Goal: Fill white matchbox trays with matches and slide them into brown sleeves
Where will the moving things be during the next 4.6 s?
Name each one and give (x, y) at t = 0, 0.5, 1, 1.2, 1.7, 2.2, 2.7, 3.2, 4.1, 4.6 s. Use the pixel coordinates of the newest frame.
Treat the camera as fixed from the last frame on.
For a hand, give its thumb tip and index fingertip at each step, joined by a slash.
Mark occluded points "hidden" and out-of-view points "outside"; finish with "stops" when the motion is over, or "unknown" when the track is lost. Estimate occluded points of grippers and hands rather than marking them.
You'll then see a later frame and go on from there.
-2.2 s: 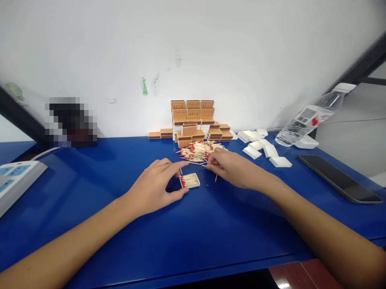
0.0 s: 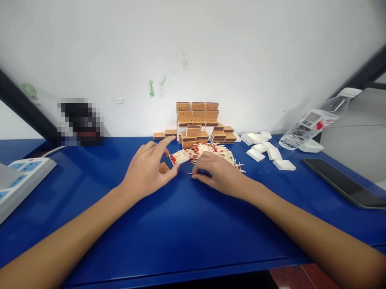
white matchbox tray with matches: (179, 157) (185, 168) (192, 180) stops
red-tipped match: hidden hidden hidden hidden hidden hidden hidden hidden (198, 166) (193, 177)
left hand: (175, 162)/(177, 138) (181, 174)/(187, 150) (188, 185)/(195, 157) (189, 187)/(196, 159) (189, 189)/(197, 161) (190, 189)/(196, 162) stops
right hand: (193, 174)/(194, 178) (206, 159)/(209, 165) (198, 174)/(195, 176) (196, 177)/(195, 181) (199, 176)/(195, 181) (201, 177)/(194, 181) (211, 163)/(211, 166) (204, 163)/(203, 164) (204, 163)/(207, 169) (196, 175)/(199, 179)

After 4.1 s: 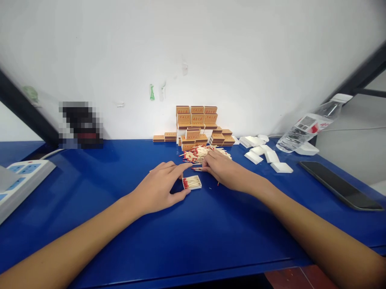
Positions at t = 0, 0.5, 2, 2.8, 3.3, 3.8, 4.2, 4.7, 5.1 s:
red-tipped match: (198, 169) (192, 179) hidden hidden hidden hidden hidden hidden hidden
red-tipped match: hidden hidden hidden hidden hidden (196, 170) (193, 176) (192, 178) hidden
right hand: (203, 165)/(207, 171) (195, 177)/(198, 181) (199, 175)/(199, 180) (196, 180)/(196, 184) (200, 175)/(201, 178) (202, 168)/(203, 170) (199, 173)/(201, 177) (197, 177)/(201, 179) (196, 177)/(199, 181)

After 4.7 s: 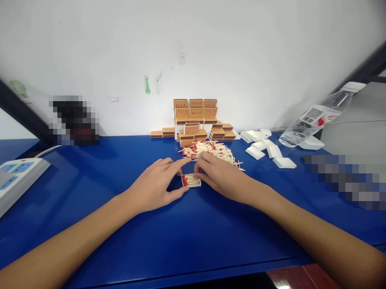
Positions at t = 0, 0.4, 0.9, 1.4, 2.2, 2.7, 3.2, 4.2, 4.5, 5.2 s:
red-tipped match: hidden hidden hidden hidden hidden hidden hidden (215, 171) (213, 172) (203, 173)
right hand: (195, 174)/(199, 176) (195, 174)/(198, 178) (196, 174)/(196, 177) (220, 176)/(220, 175) (196, 179)/(198, 181) (200, 181)/(201, 184) (201, 182)/(203, 184) (219, 169)/(227, 171) (217, 174)/(222, 173) (208, 174)/(211, 176)

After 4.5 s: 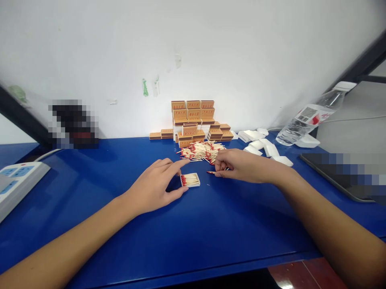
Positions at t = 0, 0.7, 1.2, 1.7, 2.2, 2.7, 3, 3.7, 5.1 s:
white matchbox tray with matches: (190, 181) (191, 182) (192, 183) (191, 183) (192, 181) (191, 179) (191, 181) (191, 181) (198, 156)
red-tipped match: (212, 172) (201, 174) (191, 181) hidden hidden hidden hidden hidden hidden
left hand: (185, 186)/(191, 161) (186, 188)/(192, 162) (189, 190)/(193, 165) (188, 189)/(193, 164) (188, 188)/(193, 170) (188, 187)/(190, 168) (186, 177)/(183, 157) (178, 169)/(175, 158) (177, 165)/(174, 154)
right hand: (215, 174)/(221, 173) (207, 174)/(210, 177) (194, 182)/(195, 183) (198, 183)/(198, 187) (219, 149)/(221, 154) (217, 131)/(228, 137) (222, 127)/(237, 133) (191, 173)/(197, 168) (202, 161)/(200, 154)

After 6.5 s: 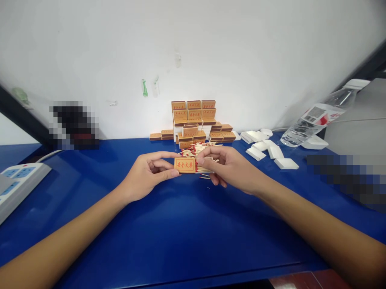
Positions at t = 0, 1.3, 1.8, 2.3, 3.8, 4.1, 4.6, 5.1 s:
white matchbox tray with matches: (203, 165) (197, 172) (198, 174) (198, 175) (199, 175) (199, 175) (198, 173) hidden
right hand: (195, 162)/(198, 165) (194, 179)/(197, 173) (195, 178)/(198, 175) (198, 174)/(203, 178) (202, 166)/(209, 167) (200, 168)/(203, 171) (203, 184)/(204, 173) (192, 174)/(190, 169)

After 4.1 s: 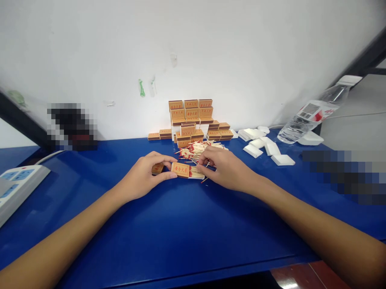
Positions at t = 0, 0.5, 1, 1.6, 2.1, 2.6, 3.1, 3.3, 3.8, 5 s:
brown matchbox sleeve: (180, 169) (179, 168) (183, 164) (178, 156) (176, 157) (150, 132) stops
brown matchbox sleeve: (157, 169) (157, 169) (157, 169) (157, 169) (157, 169) (157, 169) (157, 169) (157, 169) (160, 166) (157, 158)
left hand: (178, 174)/(177, 162) (176, 171)/(176, 161) (179, 169)/(176, 157) (177, 167)/(174, 155) (173, 165)/(170, 154) (148, 134)/(147, 131) (152, 137)/(148, 129) (157, 150)/(150, 150) (159, 170)/(155, 167) (157, 164)/(154, 156)
right hand: (198, 166)/(201, 168) (201, 181)/(202, 170) (189, 172)/(188, 166) (191, 168)/(187, 156) (191, 170)/(188, 152) (201, 161)/(200, 160) (210, 149)/(210, 154) (236, 131)/(233, 134) (236, 134)/(236, 138) (250, 154)/(258, 155)

